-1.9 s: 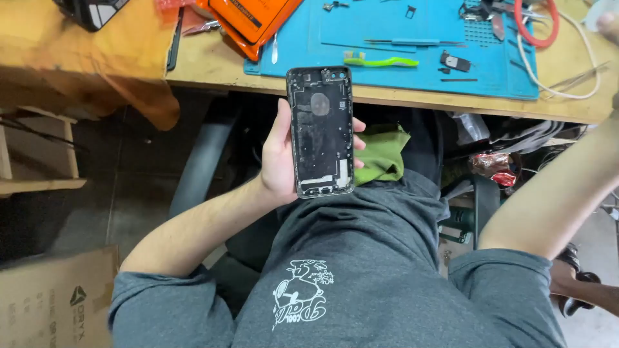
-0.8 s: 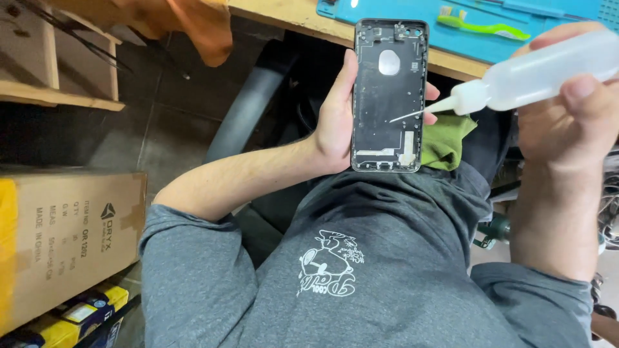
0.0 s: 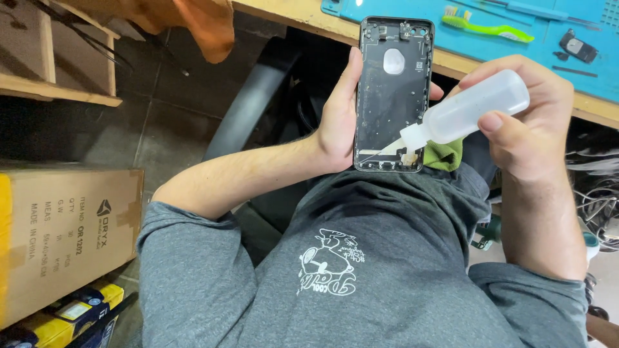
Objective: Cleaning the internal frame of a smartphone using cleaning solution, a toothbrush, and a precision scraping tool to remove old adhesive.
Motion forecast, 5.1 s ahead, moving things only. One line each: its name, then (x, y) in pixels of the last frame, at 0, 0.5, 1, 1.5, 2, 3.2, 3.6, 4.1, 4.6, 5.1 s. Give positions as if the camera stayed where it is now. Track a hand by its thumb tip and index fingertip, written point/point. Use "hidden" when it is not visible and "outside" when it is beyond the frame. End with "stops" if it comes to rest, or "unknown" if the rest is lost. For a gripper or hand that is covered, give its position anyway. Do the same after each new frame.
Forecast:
translucent needle-tip squeeze bottle: (470, 108) (468, 113) (469, 115) (468, 116) (469, 108) (479, 113) (481, 115) (496, 110) (514, 106) (539, 103)
left hand: (354, 49)/(440, 92) (356, 52)/(439, 95) (358, 51)/(437, 96) (357, 52)/(436, 97) (359, 52)/(437, 98) (353, 50)/(438, 93) (351, 48)/(435, 90) (350, 44)/(434, 82) (346, 42)/(428, 71) (347, 43)/(429, 68)
right hand: (481, 117)/(468, 84) (470, 117)/(470, 67) (479, 119)/(473, 73) (478, 121)/(472, 76) (478, 112)/(476, 69) (490, 118)/(481, 73) (490, 119)/(480, 75) (505, 113)/(496, 70) (523, 107)/(513, 65) (544, 102)/(536, 60)

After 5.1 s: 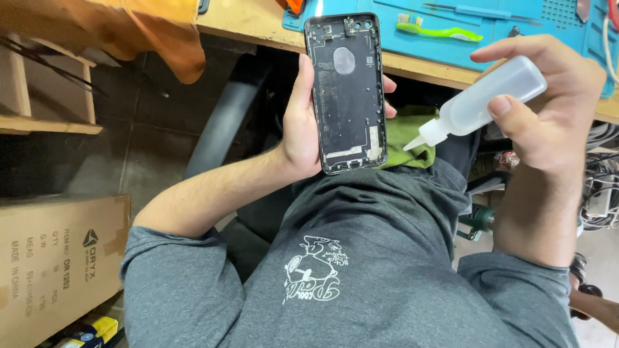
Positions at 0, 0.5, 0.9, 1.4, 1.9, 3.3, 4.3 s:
black smartphone housing: (346, 94) (347, 95) (347, 96) (349, 97) (351, 100) (355, 104) (359, 108)
translucent needle-tip squeeze bottle: (487, 98) (494, 94) (494, 94) (497, 90) (500, 84) (513, 69) (526, 60)
left hand: (305, 57)/(384, 74) (306, 58)/(385, 77) (306, 58)/(384, 72) (308, 59)/(386, 75) (311, 61)/(387, 80) (317, 65)/(392, 88) (323, 67)/(397, 91)
right hand: (490, 97)/(481, 58) (498, 94)/(490, 53) (498, 94)/(487, 56) (503, 90)/(495, 49) (506, 86)/(500, 42) (523, 72)/(526, 23) (536, 62)/(543, 12)

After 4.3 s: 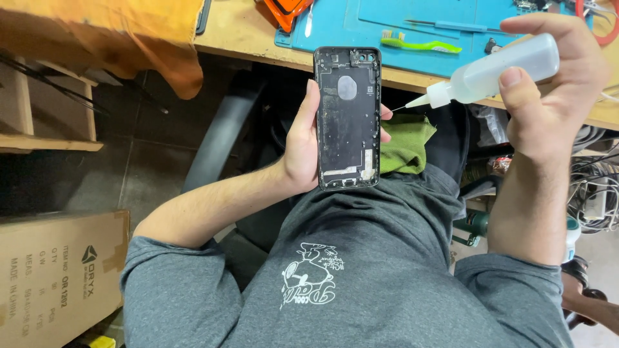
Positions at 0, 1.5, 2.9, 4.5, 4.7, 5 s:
black smartphone housing: (347, 118) (351, 123) (355, 130) (347, 133) (348, 131) (348, 125)
translucent needle-tip squeeze bottle: (499, 71) (508, 58) (524, 46) outside outside outside
left hand: (312, 82)/(382, 102) (317, 86)/(387, 110) (324, 91)/(390, 114) (314, 91)/(384, 116) (315, 89)/(384, 111) (314, 83)/(386, 108)
right hand: (507, 72)/(511, 27) (518, 62)/(525, 15) (537, 48)/(545, 6) outside outside outside

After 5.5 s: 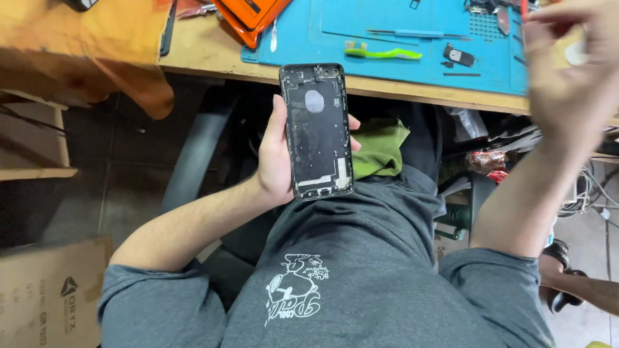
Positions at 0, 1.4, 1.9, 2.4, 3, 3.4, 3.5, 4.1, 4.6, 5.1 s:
black smartphone housing: (317, 131) (285, 116) (290, 122) (295, 126) (304, 130) (309, 133) (307, 132) (309, 132) (314, 135) (322, 139)
green toothbrush: (383, 53) (386, 138) (370, 155) (372, 150) (374, 157) (369, 169) (375, 153) (373, 163) (374, 144) (382, 150)
left hand: (277, 98)/(347, 112) (238, 93)/(317, 97) (247, 107)/(329, 117) (254, 105)/(334, 121) (266, 101)/(340, 125) (274, 102)/(342, 128) (273, 102)/(341, 128) (273, 99)/(342, 126) (279, 103)/(345, 122) (289, 104)/(352, 125)
right hand: (487, 29)/(482, 28) (388, 134)/(400, 127) (364, 153)/(381, 143) (369, 149)/(386, 139) (369, 158)/(384, 147) (368, 164)/(382, 152) (371, 155)/(387, 145) (370, 162)/(389, 151) (374, 143)/(395, 136) (381, 150)/(400, 138)

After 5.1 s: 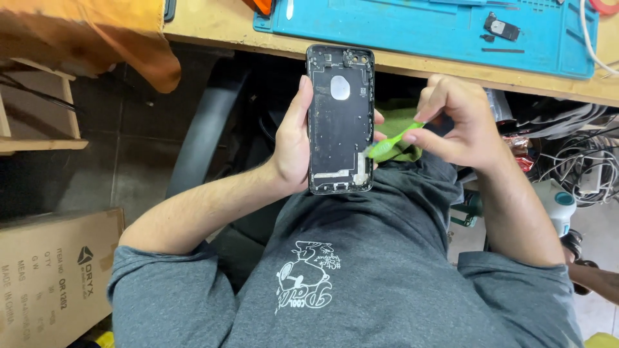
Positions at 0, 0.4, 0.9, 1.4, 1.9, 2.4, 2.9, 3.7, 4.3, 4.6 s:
black smartphone housing: (340, 120) (361, 177) (373, 230) (384, 237) (389, 237) stops
green toothbrush: (406, 134) (411, 199) (435, 243) (449, 247) (450, 249) (449, 244) (476, 213) (491, 202) stops
left hand: (305, 79)/(374, 105) (341, 128)/(397, 182) (354, 189)/(406, 240) (364, 206)/(410, 254) (373, 217)/(409, 271) (377, 220)/(404, 272) (376, 222)/(413, 266) (375, 219)/(414, 270) stops
right hand: (404, 135)/(427, 122) (410, 205)/(427, 185) (429, 253)/(443, 243) (448, 256)/(472, 241) (449, 254)/(473, 241) (451, 245)/(476, 234) (475, 218)/(498, 205) (498, 197)/(526, 188) (485, 209)/(511, 195) (492, 200)/(520, 187)

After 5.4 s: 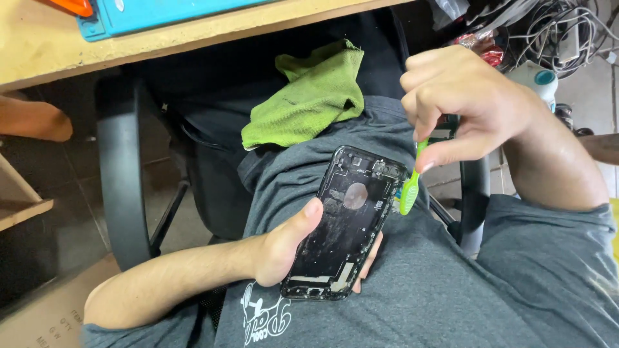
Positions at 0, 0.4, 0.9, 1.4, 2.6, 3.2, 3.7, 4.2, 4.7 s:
black smartphone housing: (343, 224) (340, 222) (339, 223) (337, 223) (337, 225) (334, 222) (292, 194) (200, 153) (190, 153)
green toothbrush: (419, 159) (430, 132) (428, 138) (420, 162) (400, 214) (409, 189) (366, 213) (336, 176) (319, 188)
left hand: (315, 199)/(377, 253) (313, 199)/(376, 253) (313, 197)/(376, 251) (310, 200)/(370, 257) (310, 206)/(365, 260) (306, 203)/(364, 252) (246, 186)/(338, 208) (148, 180)/(261, 130) (143, 195)/(257, 133)
right hand: (421, 163)/(431, 128) (421, 146)/(437, 115) (422, 152)/(438, 123) (411, 177)/(435, 143) (398, 218)/(432, 188) (395, 217)/(432, 190) (358, 226)/(401, 198) (333, 175)/(367, 146) (314, 193)/(343, 160)

